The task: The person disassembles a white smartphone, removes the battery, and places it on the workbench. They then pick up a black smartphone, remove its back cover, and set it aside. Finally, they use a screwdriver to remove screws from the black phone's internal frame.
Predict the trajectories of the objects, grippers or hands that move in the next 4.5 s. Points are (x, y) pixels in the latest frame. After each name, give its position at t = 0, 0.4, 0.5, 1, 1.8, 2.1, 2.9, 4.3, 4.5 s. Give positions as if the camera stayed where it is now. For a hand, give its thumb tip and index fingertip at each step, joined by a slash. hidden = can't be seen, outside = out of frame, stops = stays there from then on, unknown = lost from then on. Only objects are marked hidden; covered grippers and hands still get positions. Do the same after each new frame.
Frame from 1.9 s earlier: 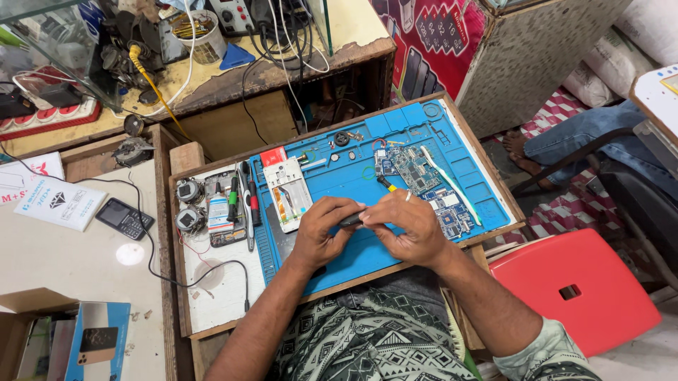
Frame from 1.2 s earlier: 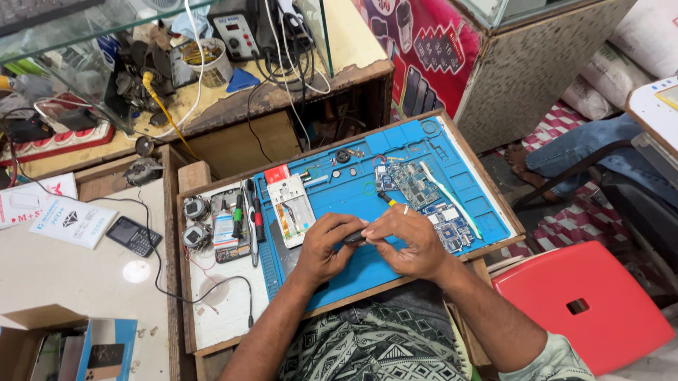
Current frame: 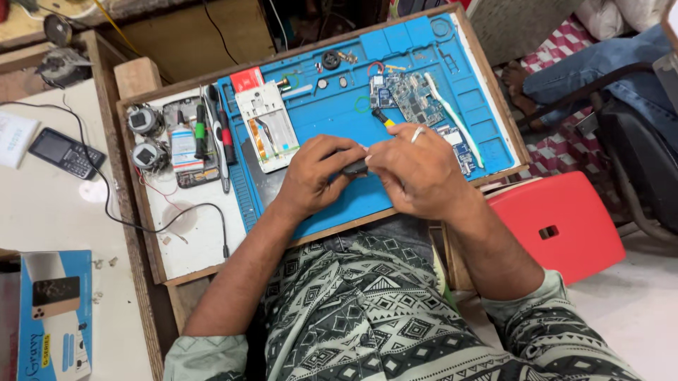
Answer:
right hand: (376, 162)/(375, 159) (375, 155)/(381, 149) (373, 157)/(380, 151) (371, 161)/(378, 156) (367, 167)/(372, 164) (369, 165)/(370, 165) (375, 158)/(378, 155) (377, 156)/(388, 149) (375, 159)/(385, 153)

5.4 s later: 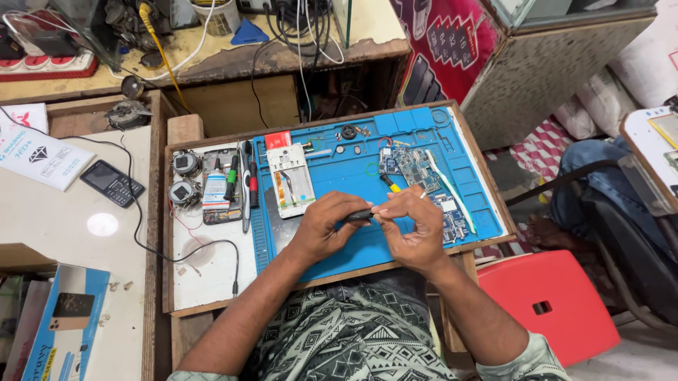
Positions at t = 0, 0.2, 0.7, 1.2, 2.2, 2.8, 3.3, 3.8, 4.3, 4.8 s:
black smartphone body: (358, 216) (355, 216) (360, 213) (356, 199) (346, 211) (359, 215) (353, 222) (348, 210) (348, 213) (341, 207)
red rubber band: hidden hidden hidden (360, 202) hidden hidden (352, 224) (364, 219) (360, 223) (351, 226)
left hand: (365, 225)/(367, 207) (362, 225)/(364, 207) (366, 220)/(365, 202) (360, 202)/(357, 188) (355, 223)/(350, 205) (357, 231)/(352, 221) (342, 226)/(346, 200) (342, 221)/(323, 183) (334, 200)/(329, 179) (337, 204)/(322, 164)
right hand: (377, 213)/(385, 215) (374, 212)/(385, 212) (382, 210)/(393, 203) (401, 194)/(402, 190) (458, 173)/(464, 172) (450, 169)/(462, 171) (352, 247)/(357, 214) (361, 224)/(365, 209) (379, 217)/(361, 210) (353, 238)/(356, 213)

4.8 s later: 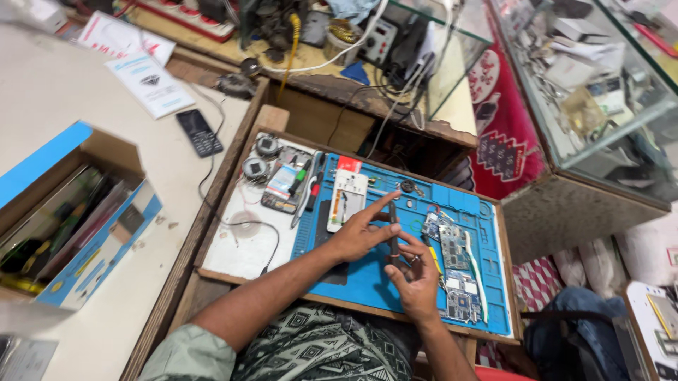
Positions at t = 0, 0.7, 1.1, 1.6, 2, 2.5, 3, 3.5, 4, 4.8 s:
black smartphone body: (394, 235) (404, 216) (404, 222) (408, 219) (408, 220) (399, 237) (392, 238) (390, 243) (390, 244) (400, 238)
red rubber band: (394, 255) (406, 241) (407, 249) (412, 246) (417, 249) (408, 255) (399, 256) (396, 261) (396, 264) (404, 258)
left hand: (396, 231)/(396, 193) (408, 238)/(407, 183) (402, 221)/(409, 192) (408, 211)/(410, 189) (406, 211)/(408, 194) (399, 210)/(412, 213) (393, 213)/(399, 217) (398, 228)/(398, 221) (397, 230)/(397, 224) (399, 223)/(406, 219)
right hand: (389, 267)/(402, 248) (403, 253)/(409, 232) (400, 255)/(409, 234) (408, 252)/(413, 233) (416, 251)/(413, 237) (432, 248)/(405, 244) (390, 266)/(394, 237) (370, 271)/(400, 234) (370, 273)/(397, 238) (381, 262)/(410, 232)

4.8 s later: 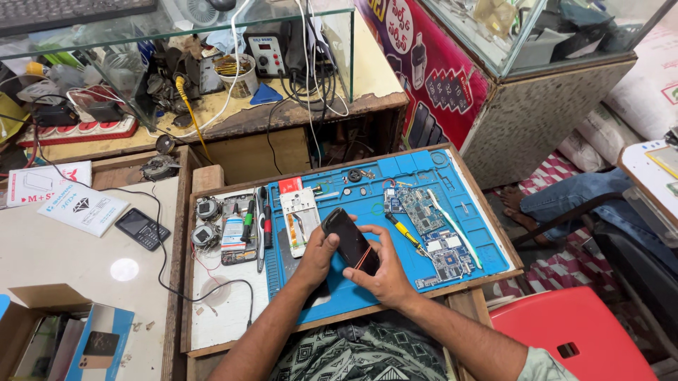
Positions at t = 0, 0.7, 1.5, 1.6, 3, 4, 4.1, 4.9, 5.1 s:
black smartphone body: (351, 243) (335, 251) (325, 238) (327, 240) (321, 237) (349, 264) (353, 273) (351, 278) (352, 280)
black phone screen panel: (352, 242) (339, 247) (320, 242) (322, 245) (405, 243) (449, 187) (443, 191) (431, 207) (431, 207)
red rubber band: (363, 259) (341, 268) hidden hidden hidden hidden hidden (435, 202) (435, 202)
left hand: (334, 237)/(351, 222) (322, 222)/(344, 232) (286, 215)/(333, 216) (291, 219)/(338, 219) (290, 236)/(323, 210) (356, 262)/(356, 238) (360, 274)/(363, 248) (314, 242)/(301, 224) (282, 236)/(269, 232)
right hand: (345, 275)/(360, 231) (354, 267)/(354, 261) (434, 204)/(434, 201) (445, 194)/(446, 190) (366, 269)/(384, 227) (422, 212)/(444, 184) (422, 216)/(444, 189) (373, 303)/(362, 246) (364, 310)/(347, 257)

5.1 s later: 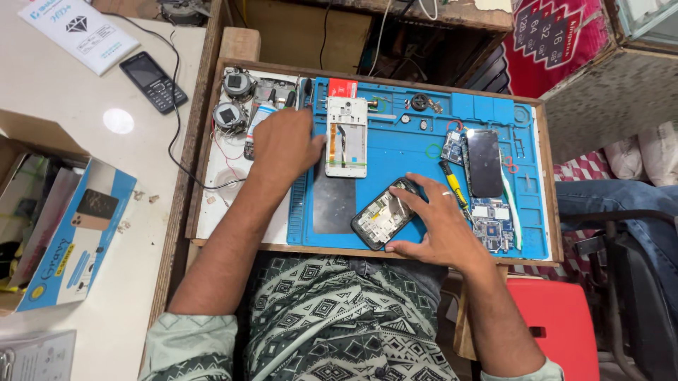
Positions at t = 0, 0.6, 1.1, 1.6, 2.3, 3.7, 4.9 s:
white smartphone frame: (346, 137) (346, 137) (346, 137) (346, 137) (361, 130) (338, 127) (338, 127)
green and black screwdriver: (288, 103) (292, 101) (290, 106) (281, 112) (280, 121) stops
left hand: (323, 137)/(309, 128) (303, 138)/(299, 131) (300, 136)/(290, 122) (283, 124)/(275, 112) (375, 174)/(367, 133) (188, 151)/(156, 120) (33, 230)/(21, 238)

